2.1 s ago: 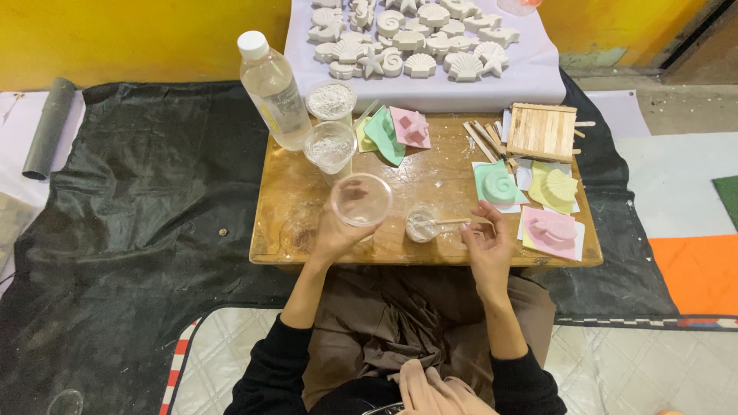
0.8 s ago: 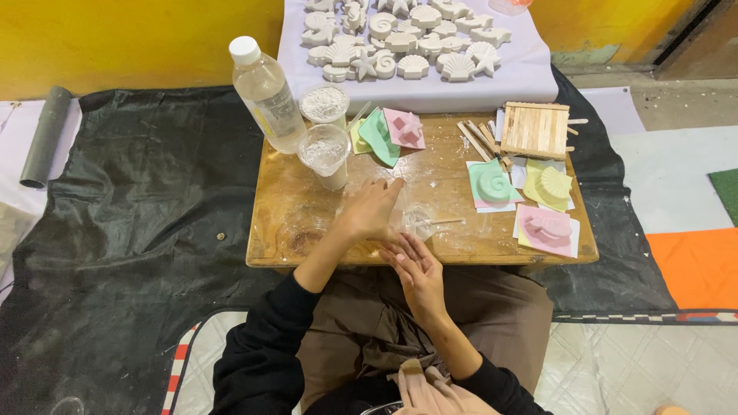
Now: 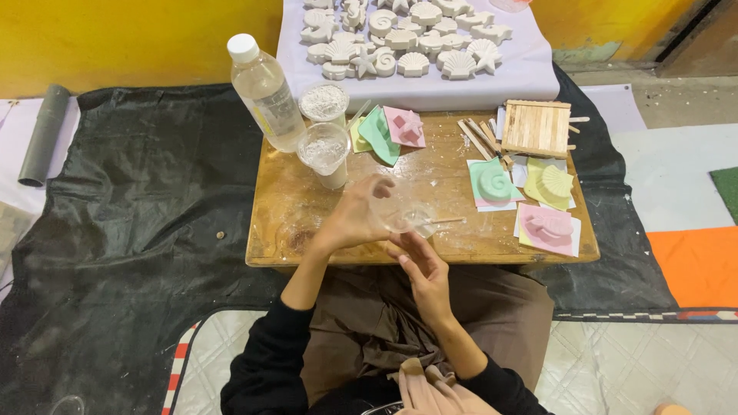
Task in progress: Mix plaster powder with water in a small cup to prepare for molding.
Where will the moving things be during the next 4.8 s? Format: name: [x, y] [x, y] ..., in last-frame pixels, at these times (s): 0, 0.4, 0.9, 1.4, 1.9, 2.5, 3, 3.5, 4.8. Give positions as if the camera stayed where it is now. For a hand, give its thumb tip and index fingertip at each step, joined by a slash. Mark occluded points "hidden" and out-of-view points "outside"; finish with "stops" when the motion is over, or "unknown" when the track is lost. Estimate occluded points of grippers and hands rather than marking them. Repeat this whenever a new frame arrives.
large clear plastic cup: [395, 207] [300, 200] [274, 168] [278, 174] stops
wooden stirring stick: [445, 220] [445, 220] [440, 221] [423, 221] [427, 219] [421, 217] [432, 221] [428, 211] [433, 220]
left hand: [404, 242]/[394, 189] [331, 211]/[291, 173] [306, 176]/[258, 149] [420, 246]/[400, 197] [430, 242]/[412, 209] stops
right hand: [400, 257]/[404, 232] [464, 224]/[486, 212] [439, 225]/[439, 209] [441, 218]/[429, 218] [433, 215]/[429, 215] [417, 214]/[420, 215] [437, 214]/[433, 213] [431, 206]/[428, 206] [437, 210]/[433, 208]

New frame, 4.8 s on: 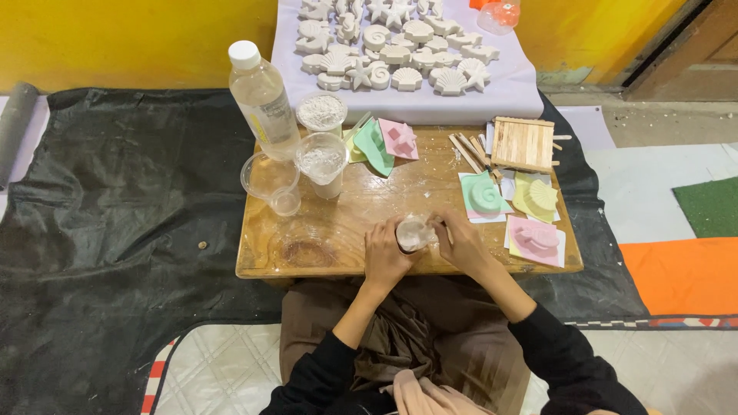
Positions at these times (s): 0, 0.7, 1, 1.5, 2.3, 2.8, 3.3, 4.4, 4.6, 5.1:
wooden stirring stick: [427, 232] [429, 232] [418, 221] [420, 223] [431, 226] [419, 227] [418, 232] [430, 247] [434, 236] [418, 232]
right hand: [431, 221]/[428, 220] [434, 222]/[426, 226] [422, 210]/[415, 212] [425, 204]/[417, 213] [446, 210]/[435, 216] [421, 213]/[412, 220] [421, 223]/[411, 229] [444, 233]/[432, 240] [453, 226]/[441, 229] [424, 215]/[412, 221]

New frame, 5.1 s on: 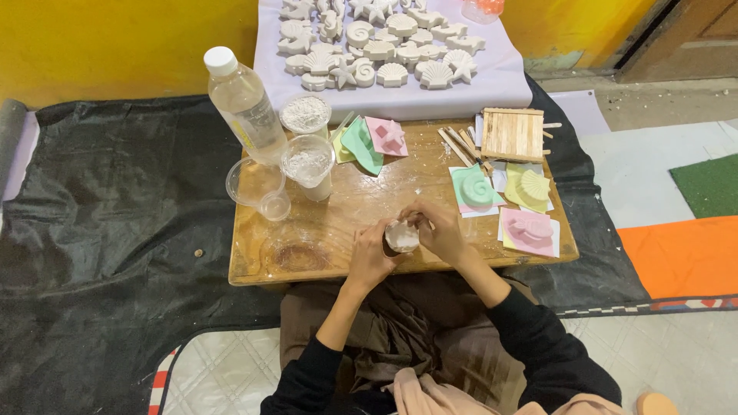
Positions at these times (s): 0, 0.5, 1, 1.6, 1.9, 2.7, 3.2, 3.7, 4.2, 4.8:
wooden stirring stick: [407, 225] [416, 223] [415, 230] [413, 225] [408, 232] [418, 224] [408, 226] [417, 242] [420, 234] [419, 228]
left hand: [410, 258]/[397, 225] [412, 258]/[397, 224] [415, 256]/[398, 224] [414, 258]/[397, 225] [413, 258]/[398, 225] [407, 262]/[399, 225] [409, 261]/[401, 227] [409, 260]/[401, 225] [407, 259]/[400, 225] [392, 252]/[399, 227]
right hand: [412, 208]/[401, 214] [426, 208]/[416, 216] [421, 230]/[417, 226] [415, 224]/[413, 224] [406, 231]/[404, 227] [424, 214]/[420, 220] [416, 212]/[400, 215] [426, 233]/[415, 239] [427, 225]/[422, 231] [427, 223]/[416, 226]

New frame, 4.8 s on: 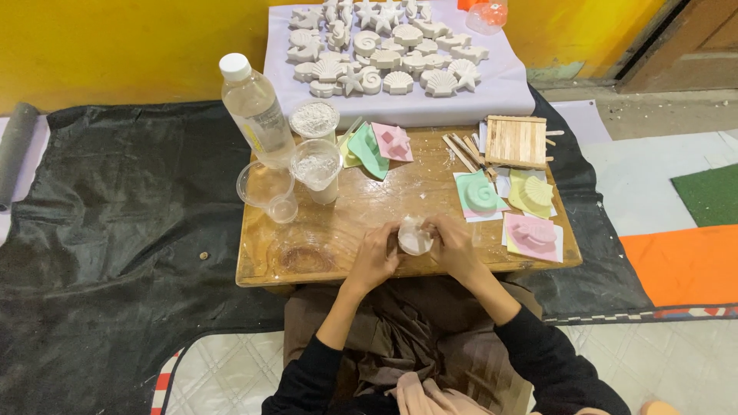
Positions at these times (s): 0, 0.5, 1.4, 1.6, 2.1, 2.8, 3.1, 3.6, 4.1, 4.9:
left hand: [395, 254]/[402, 229] [424, 256]/[403, 226] [420, 257]/[403, 229] [418, 257]/[404, 228] [422, 255]/[405, 224] [421, 256]/[403, 226] [422, 257]/[404, 225] [415, 259]/[405, 224] [416, 258]/[406, 223] [424, 255]/[407, 226]

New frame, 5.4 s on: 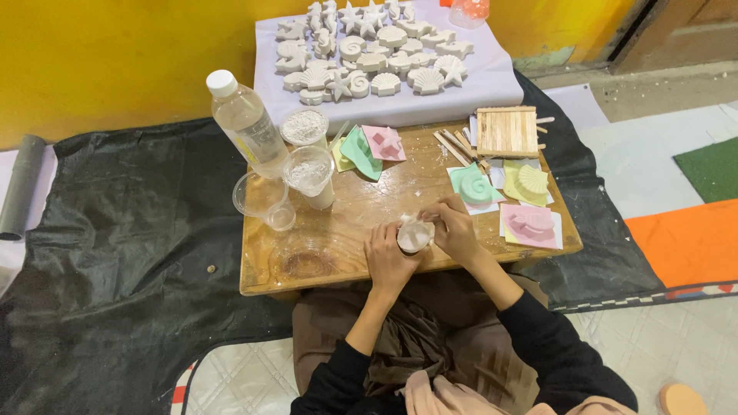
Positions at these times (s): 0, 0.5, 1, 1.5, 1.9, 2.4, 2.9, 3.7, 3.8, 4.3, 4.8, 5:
right hand: [429, 210]/[423, 219] [430, 210]/[426, 219] [426, 213]/[424, 219] [436, 211]/[433, 217] [442, 210]/[438, 215] [445, 210]/[438, 213] [429, 215]/[425, 213] [433, 215]/[430, 210] [437, 214]/[434, 209] [432, 221]/[433, 215] [424, 233]/[423, 223] [413, 228]/[425, 229]

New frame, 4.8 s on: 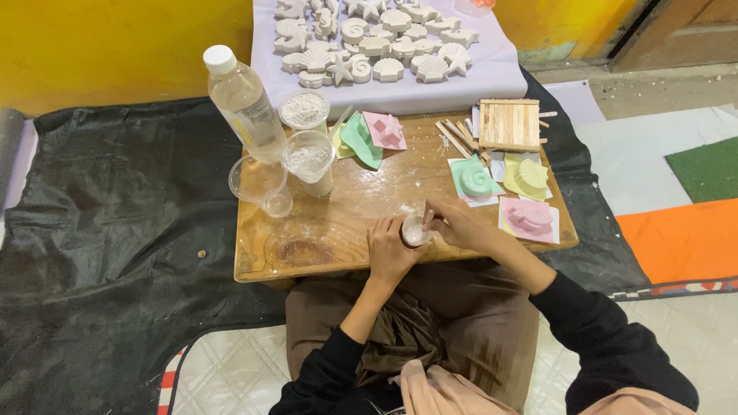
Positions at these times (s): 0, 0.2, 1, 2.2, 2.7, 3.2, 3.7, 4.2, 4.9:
left hand: [430, 245]/[409, 221] [423, 244]/[410, 220] [424, 246]/[407, 221] [426, 245]/[408, 222] [423, 245]/[407, 222] [425, 245]/[408, 222] [413, 247]/[409, 222] [428, 246]/[409, 223] [429, 248]/[410, 223]
right hand: [424, 226]/[424, 216] [413, 221]/[426, 222] [432, 218]/[443, 223] [418, 223]/[427, 230] [427, 218]/[437, 227] [418, 211]/[425, 217] [423, 215]/[429, 222] [430, 215]/[437, 225] [411, 229]/[420, 235]

